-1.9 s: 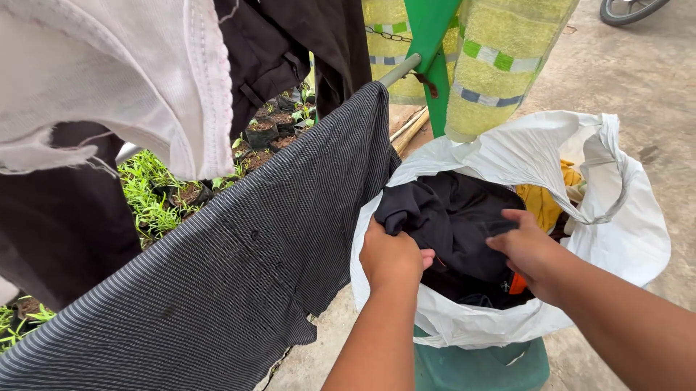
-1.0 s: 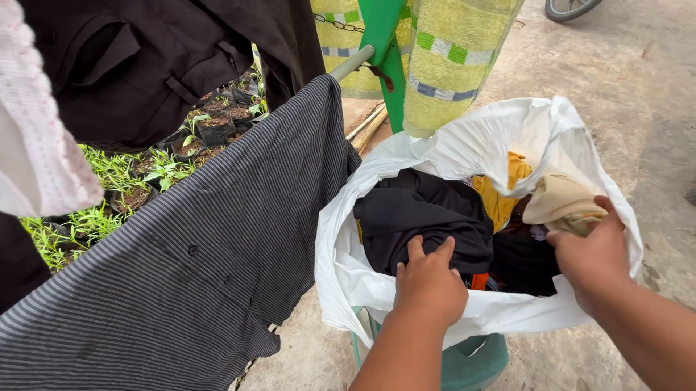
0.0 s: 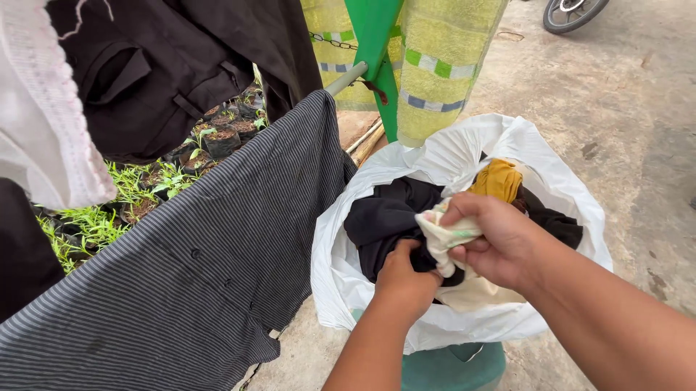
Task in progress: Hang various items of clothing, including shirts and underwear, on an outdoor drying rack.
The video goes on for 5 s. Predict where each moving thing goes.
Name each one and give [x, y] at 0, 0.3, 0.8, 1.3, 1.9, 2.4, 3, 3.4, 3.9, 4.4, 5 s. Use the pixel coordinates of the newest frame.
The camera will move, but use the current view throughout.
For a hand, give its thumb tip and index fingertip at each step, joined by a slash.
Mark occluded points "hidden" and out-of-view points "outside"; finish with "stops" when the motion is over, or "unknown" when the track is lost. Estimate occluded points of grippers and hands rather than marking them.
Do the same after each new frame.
cream printed baby garment: [459, 252] [432, 256] [421, 250] [408, 224] [330, 209] [150, 257] hidden hidden hidden hidden hidden
black garment with orange patch: [397, 223] [367, 229] [363, 329] stops
left hand: [442, 275]/[418, 241] [440, 291]/[421, 253] [414, 221]/[395, 231] [399, 208]/[427, 209] [323, 178]/[320, 173] [119, 246]/[128, 242] unknown
right hand: [447, 216]/[451, 210] [392, 215]/[394, 199] [374, 191]/[393, 172] [410, 184]/[411, 158] [377, 103]/[350, 131] [127, 143]/[157, 161] unknown

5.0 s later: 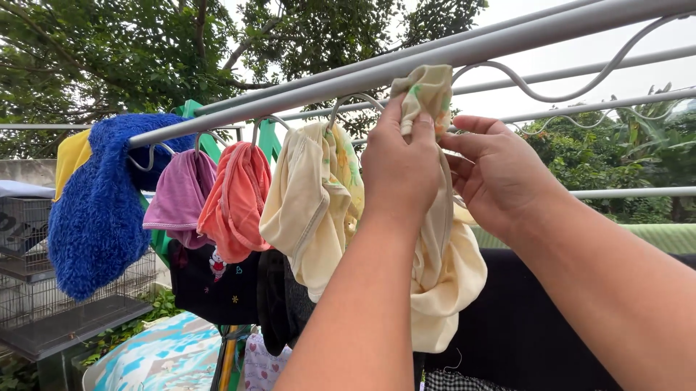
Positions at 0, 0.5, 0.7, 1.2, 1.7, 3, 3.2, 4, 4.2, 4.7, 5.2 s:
cream printed baby garment: [440, 217] [442, 222] [451, 227] [429, 179] [435, 168] hidden hidden hidden hidden hidden hidden
left hand: [423, 115]/[417, 94] [437, 106]/[424, 108] [453, 140]/[410, 102] [432, 146]/[374, 133] [424, 187]/[391, 186] outside outside unknown
right hand: [450, 136]/[452, 121] [444, 123]/[437, 105] [447, 124]/[443, 130] [448, 201]/[456, 215] [449, 216]/[449, 235] outside outside unknown

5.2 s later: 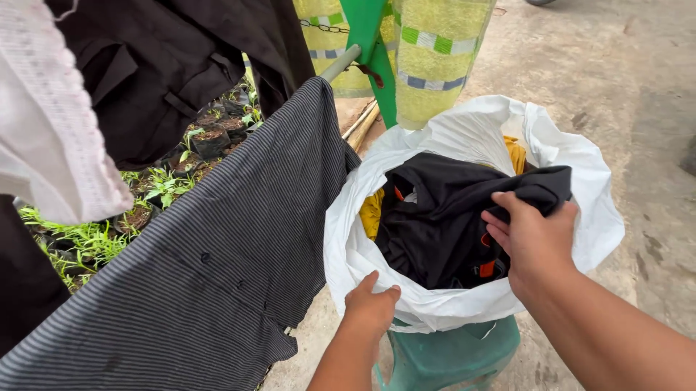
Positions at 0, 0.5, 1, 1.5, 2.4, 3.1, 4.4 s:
black garment with orange patch: [457, 217] [423, 207] [424, 220] [437, 209] [431, 227] [426, 210] [400, 240]
white plastic laundry bag: [473, 215] [476, 222] [467, 228] [468, 216] [469, 221] [461, 219] [464, 201]
left hand: [396, 288]/[375, 273] [372, 229]/[373, 216] [406, 244]/[380, 215] [450, 247]/[427, 212] [412, 262]/[406, 237] [444, 245]/[438, 214] [494, 234]/[470, 228]
right hand: [503, 196]/[539, 193] [414, 247]/[436, 235] [466, 228]/[463, 232] [548, 210]/[580, 153] [517, 215]/[529, 182] [522, 210]/[508, 200] [508, 177]/[488, 156]

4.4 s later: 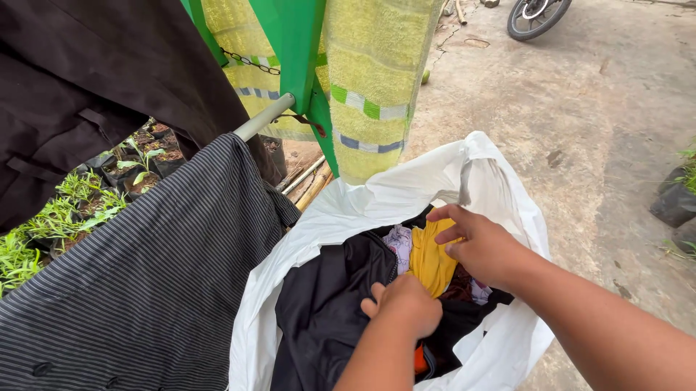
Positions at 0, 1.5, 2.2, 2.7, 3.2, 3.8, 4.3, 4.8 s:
black garment with orange patch: [332, 310] [343, 352] stops
mustard yellow drawstring garment: [432, 255] [420, 235] [428, 221] [432, 235] [433, 248] [408, 302] [417, 305] [424, 318]
left hand: [437, 307]/[416, 294] [364, 213]/[370, 226] [416, 283]/[376, 238] [380, 250]/[380, 254] [346, 236]/[353, 236] [340, 260]/[359, 264] [345, 257]/[358, 260] [344, 254]/[350, 258]
right hand: [449, 248]/[431, 221] [405, 222]/[417, 197] [443, 174]/[416, 176] [464, 188]/[450, 184] [462, 222]/[460, 208] [382, 285]/[400, 283] [417, 255]/[416, 257] [416, 314]/[412, 321]

